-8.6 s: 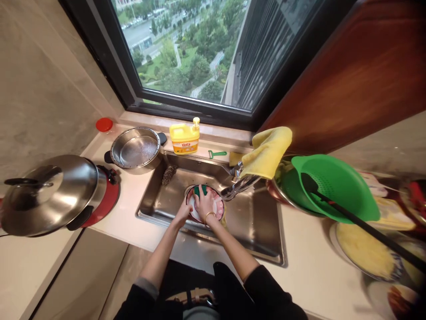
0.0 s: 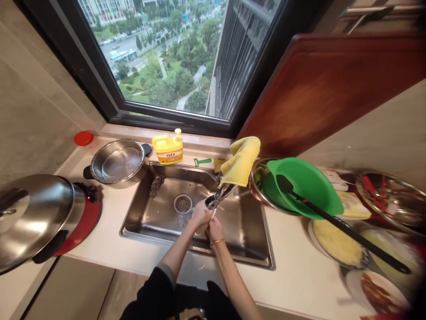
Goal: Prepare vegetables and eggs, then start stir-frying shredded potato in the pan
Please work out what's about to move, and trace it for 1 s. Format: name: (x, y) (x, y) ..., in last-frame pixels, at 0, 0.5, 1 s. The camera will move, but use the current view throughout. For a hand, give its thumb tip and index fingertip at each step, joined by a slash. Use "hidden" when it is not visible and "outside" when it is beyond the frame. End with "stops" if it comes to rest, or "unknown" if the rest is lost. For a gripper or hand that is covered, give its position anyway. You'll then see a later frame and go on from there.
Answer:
right hand: (205, 216)/(206, 215) (209, 214)/(207, 210) (219, 218)/(217, 214)

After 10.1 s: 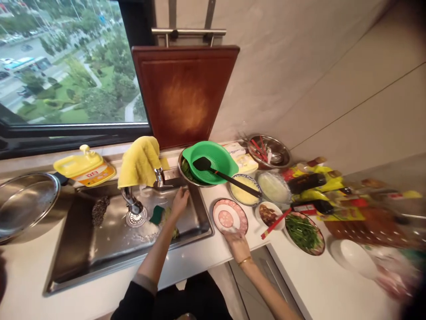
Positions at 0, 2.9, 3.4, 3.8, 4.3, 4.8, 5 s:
small yellow dishrag: (175, 234) (143, 238) (52, 255) (27, 257) stops
black spatula: (226, 177) (226, 177) (226, 177) (226, 177) (228, 175) (200, 219) (164, 218)
left hand: (188, 191)/(184, 187) (134, 221)/(140, 225) (31, 254)/(34, 258) (102, 222)/(99, 216) (167, 198)/(171, 194) (142, 212)/(149, 207) (124, 215)/(124, 210)
right hand: (229, 237)/(221, 232) (133, 222)/(133, 229) (119, 245)/(120, 243) (158, 229)/(153, 220) (223, 175)/(223, 172) (192, 222)/(186, 218) (159, 220)/(156, 216)

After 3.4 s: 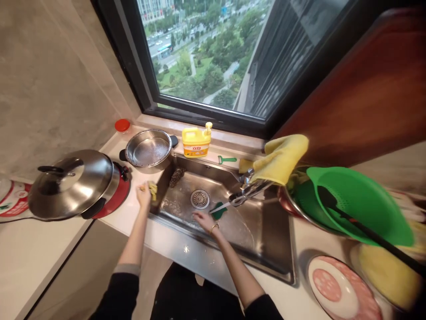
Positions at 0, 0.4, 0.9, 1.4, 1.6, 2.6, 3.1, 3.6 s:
small yellow dishrag: (152, 190) (141, 183) stops
black spatula: (369, 233) (369, 233) (386, 238) (308, 264) (245, 224) (244, 230) (260, 249) (299, 285)
left hand: (148, 183)/(147, 186) (192, 191)/(189, 184) (263, 208)/(268, 207) (227, 204)/(235, 204) (209, 195)/(211, 192) (219, 199)/(221, 203) unknown
right hand: (193, 216)/(191, 214) (236, 231)/(231, 218) (388, 236)/(381, 230) (307, 264)/(291, 249) (245, 225)/(241, 218) (245, 234)/(242, 225) (251, 244)/(244, 235) (293, 279)/(286, 264)

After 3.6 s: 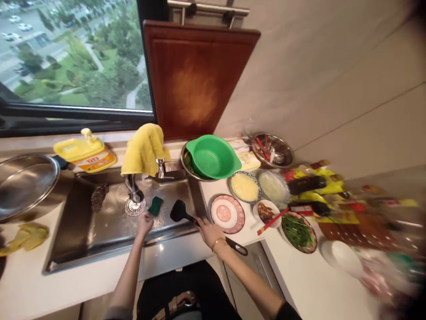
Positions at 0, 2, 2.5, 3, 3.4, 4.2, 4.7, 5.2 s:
black spatula: (208, 228) (257, 216) stops
green plastic colander: (213, 156) (216, 158) (191, 198) (160, 228) (129, 219) (140, 215) (145, 213) (139, 214)
steel basin with red outside: (190, 164) (190, 164) (209, 160) (209, 164) (210, 170) hidden hidden (143, 211)
leafy green vegetables: (189, 162) hidden (207, 160) (208, 165) (209, 171) hidden hidden (140, 210)
right hand: (200, 228)/(197, 219) (231, 197)/(227, 192) (218, 178)/(213, 182) (211, 183)/(208, 178) (216, 191)/(213, 187) unknown

